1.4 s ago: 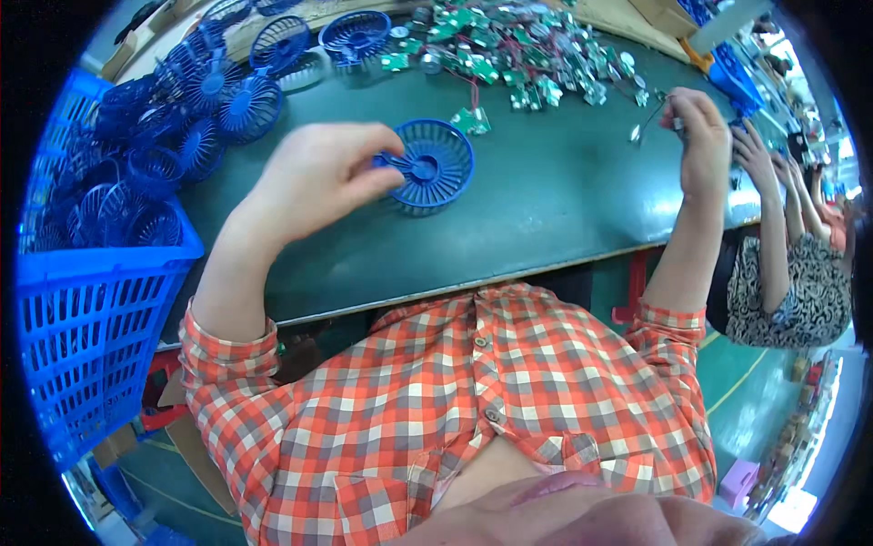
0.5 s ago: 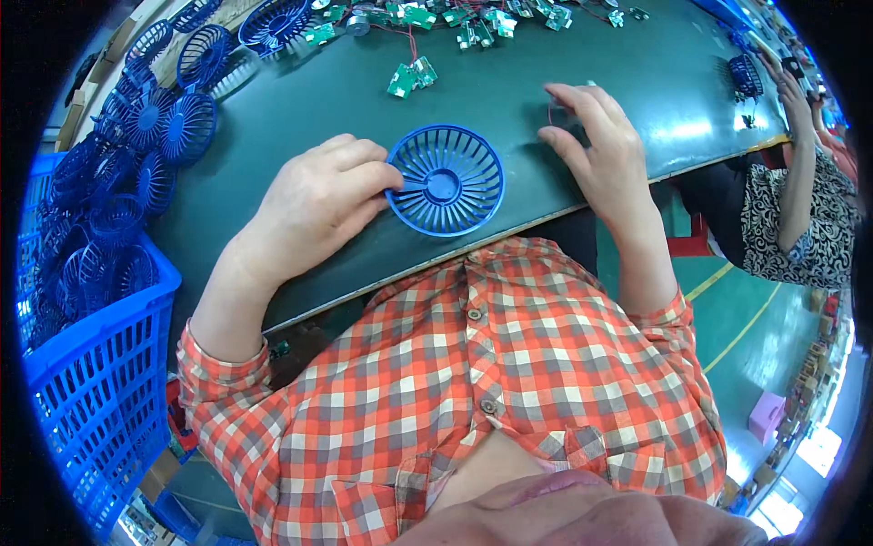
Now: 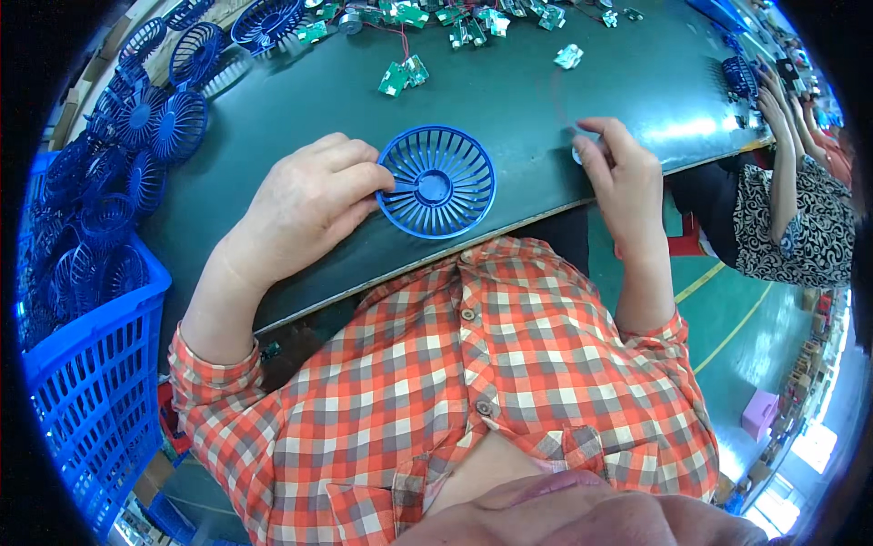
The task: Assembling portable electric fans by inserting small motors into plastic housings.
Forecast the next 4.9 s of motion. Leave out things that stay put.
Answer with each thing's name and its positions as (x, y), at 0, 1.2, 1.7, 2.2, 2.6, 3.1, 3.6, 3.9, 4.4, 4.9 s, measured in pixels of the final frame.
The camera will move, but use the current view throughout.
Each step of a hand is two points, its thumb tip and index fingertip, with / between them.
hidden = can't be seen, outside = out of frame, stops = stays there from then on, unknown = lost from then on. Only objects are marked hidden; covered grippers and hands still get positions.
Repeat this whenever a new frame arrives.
blue fan housing: (435, 182) (461, 189) (460, 183) (664, 59) (697, 79) stops
blue fan housing: (195, 53) (195, 53) (195, 53) (195, 53) (207, 57) (335, 55) (324, 39) (423, 154) (428, 164) (481, 247)
small motor with wired circuit board: (584, 150) (460, 187) (452, 185) hidden hidden hidden hidden hidden hidden hidden
small motor with wired circuit board: hidden hidden hidden hidden hidden (598, 5) (504, 92) (532, 122) (573, 114) (539, 43)
left hand: (369, 202)/(383, 182) (403, 203)/(406, 189) (393, 209)/(404, 184) (228, 89)/(211, 71) (216, 84)/(209, 78) (315, 101)/(317, 91) (312, 111)/(324, 97) (398, 217)/(416, 198) (376, 198)/(392, 163) (406, 248)/(430, 227)
right hand: (577, 146)/(586, 130) (472, 203)/(462, 174) (478, 241)/(452, 199) (657, 84)/(666, 66) (637, 33)/(639, 14) (624, 7)/outside (527, 131)/(528, 120) (566, 125)/(567, 110) (566, 117)/(576, 102) (541, 52)/(534, 20)

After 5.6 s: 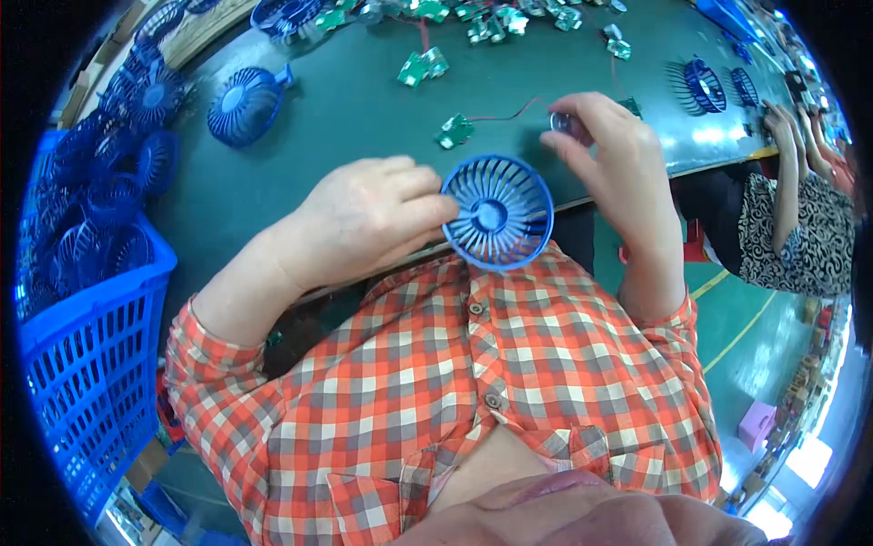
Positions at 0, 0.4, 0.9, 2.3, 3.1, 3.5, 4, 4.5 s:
blue fan housing: (495, 212) (498, 183) (503, 184) (685, 68) stops
blue fan housing: (247, 106) (247, 106) (247, 106) (309, 113) (325, 150) (334, 137) (387, 137) (430, 153)
small motor with wired circuit board: (563, 123) (488, 188) (487, 191) (691, 70) (691, 70) (691, 70) (691, 70) hidden
small motor with wired circuit board: hidden hidden hidden (628, 102) (567, 106) (578, 103) (599, 109) (481, 124)
left hand: (431, 234)/(442, 214) (428, 209)/(444, 187) (433, 204)/(443, 190) (315, 118)/(292, 68) (326, 102)/(311, 101) (289, 117)/(296, 93) (328, 167)/(349, 94) (388, 125)/(407, 126)
right hand: (555, 141)/(557, 110) (514, 202)/(478, 175) (514, 205)/(479, 173) (625, 94)/(637, 83) (603, 39)/(610, 30) (577, 101)/(585, 90) (588, 112)/(601, 99) (490, 139)/(481, 104)

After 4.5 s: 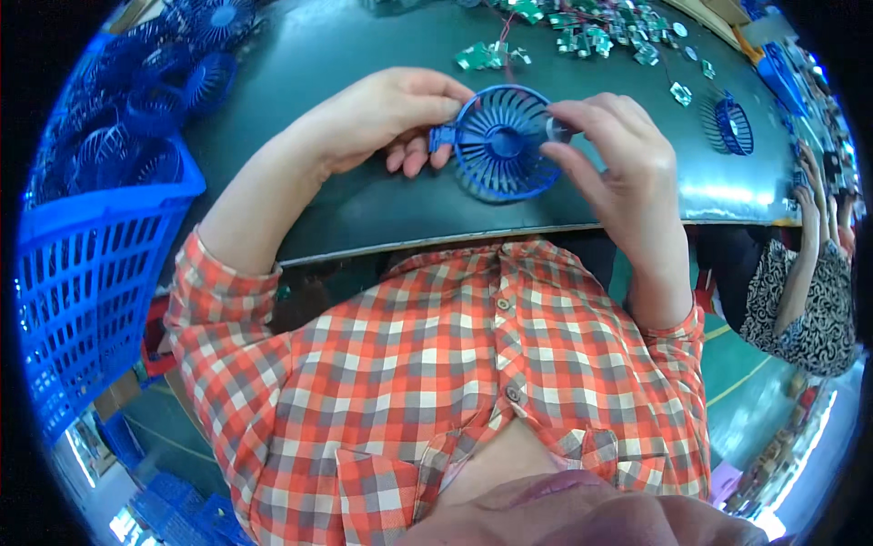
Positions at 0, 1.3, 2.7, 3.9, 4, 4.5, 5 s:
blue fan housing: (506, 142) (498, 151) (768, 136) (799, 155) stops
blue fan housing: hidden hidden (546, 115) (560, 208) (560, 201) (555, 162) (557, 139)
small motor with wired circuit board: (557, 128) (497, 150) hidden hidden hidden hidden hidden
small motor with wired circuit board: hidden hidden hidden (711, 182) (711, 182) (705, 186) (691, 172)
small motor with wired circuit board: hidden hidden hidden (592, 87) (641, 94) stops
left hand: (466, 106)/(477, 112) (459, 108)/(471, 118) (478, 118)/(496, 105) (498, 193)/(518, 182) (497, 190)/(516, 179) (486, 157)/(507, 145) (485, 136)/(500, 125)
right hand: (560, 144)/(562, 110) (515, 210)/(494, 156) (733, 114)/(745, 101) (604, 95)/(601, 80) (648, 96)/(640, 83) (705, 194)/(706, 168) (680, 170)/(691, 166)

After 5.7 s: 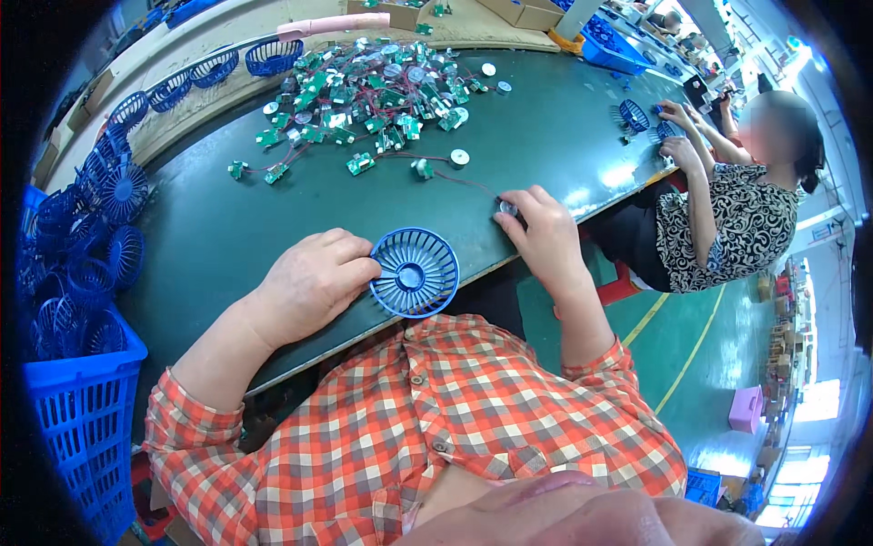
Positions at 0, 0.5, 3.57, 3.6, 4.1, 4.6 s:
blue fan housing: (413, 272) (433, 261) (580, 153) stops
small motor with wired circuit board: (507, 207) (416, 269) (579, 155) stops
small motor with wired circuit board: (460, 158) (460, 158) (472, 175) (470, 178) (421, 241) (415, 243)
left hand: (359, 288)/(373, 272) (373, 281)/(379, 268) (356, 257)/(361, 234) (359, 259)/(364, 236) (374, 250)/(375, 227) (373, 256)/(374, 233)
right hand: (502, 215)/(509, 198) (428, 280)/(416, 255) (461, 185)/(471, 171) (459, 190)/(467, 175) (432, 247)/(422, 226) (425, 262)/(416, 230)

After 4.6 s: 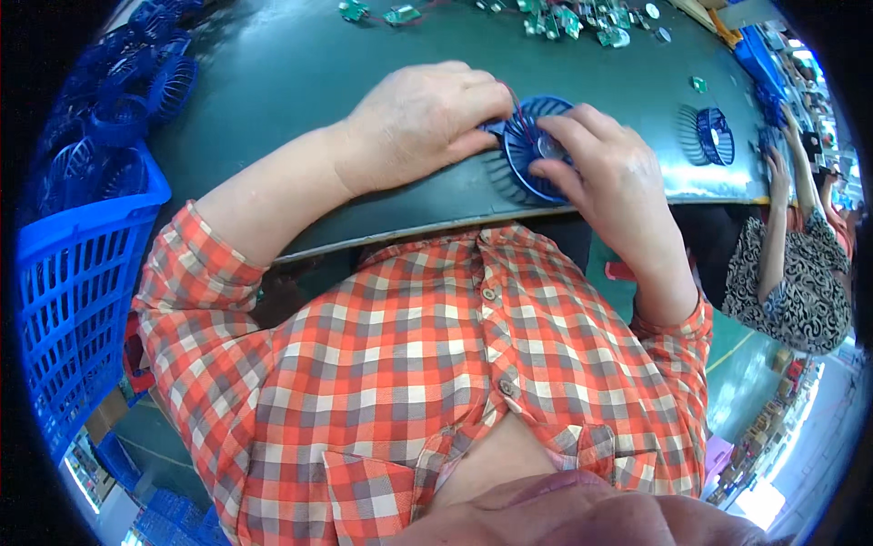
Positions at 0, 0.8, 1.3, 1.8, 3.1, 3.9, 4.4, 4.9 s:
blue fan housing: (546, 149) (617, 114) (719, 116) (724, 121) stops
blue fan housing: hidden hidden outside outside (507, 108) (481, 101) (510, 130) (532, 144)
small motor with wired circuit board: (548, 145) (622, 117) (689, 119) (726, 124) stops
small motor with wired circuit board: hidden hidden hidden hidden (641, 27) (678, 138) (667, 146) (540, 149)
right hand: (543, 169)/(546, 130) (588, 151)/(602, 113) (693, 116)/(709, 104) (587, 48)/(596, 20) (646, 33)/(643, 27) (671, 139)/(679, 139) (656, 142)/(667, 139) (543, 166)/(541, 135)

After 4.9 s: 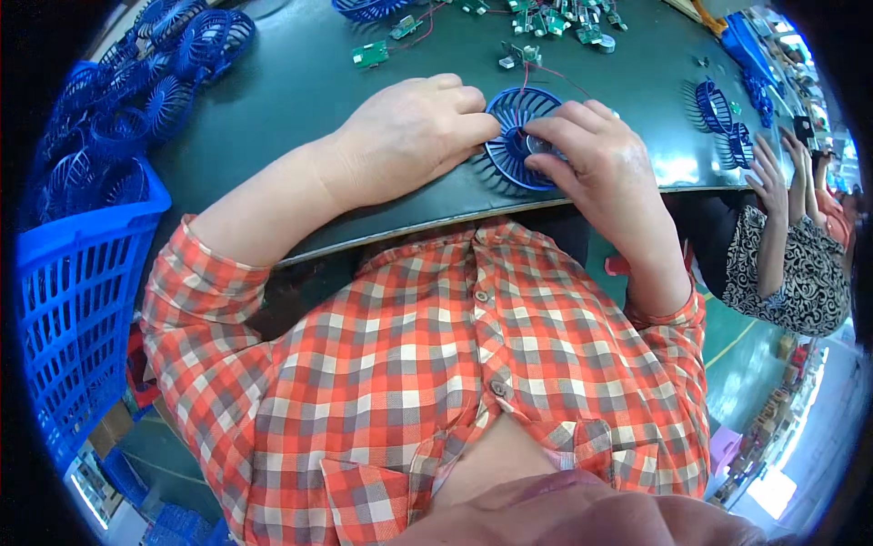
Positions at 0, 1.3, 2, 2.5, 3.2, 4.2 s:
blue fan housing: (527, 138) (651, 67) (676, 77) (690, 98) stops
blue fan housing: hidden hidden hidden hidden (178, 23) (532, 112)
small motor with wired circuit board: (535, 141) (611, 64) (658, 87) (678, 98) (678, 98) hidden
small motor with wired circuit board: hidden hidden hidden (683, 14) (619, 107) (611, 103)
left hand: (474, 148)/(483, 134) (378, 33)/outside (255, 9)/outside (243, 32)/(243, 7) (202, 18)/(208, 8) (473, 130)/(521, 124)
right hand: (538, 158)/(535, 128) (580, 114)/(593, 72) (639, 82)/(642, 60) (672, 9)/(675, 0) (613, 110)/(624, 100) (604, 107)/(613, 95)

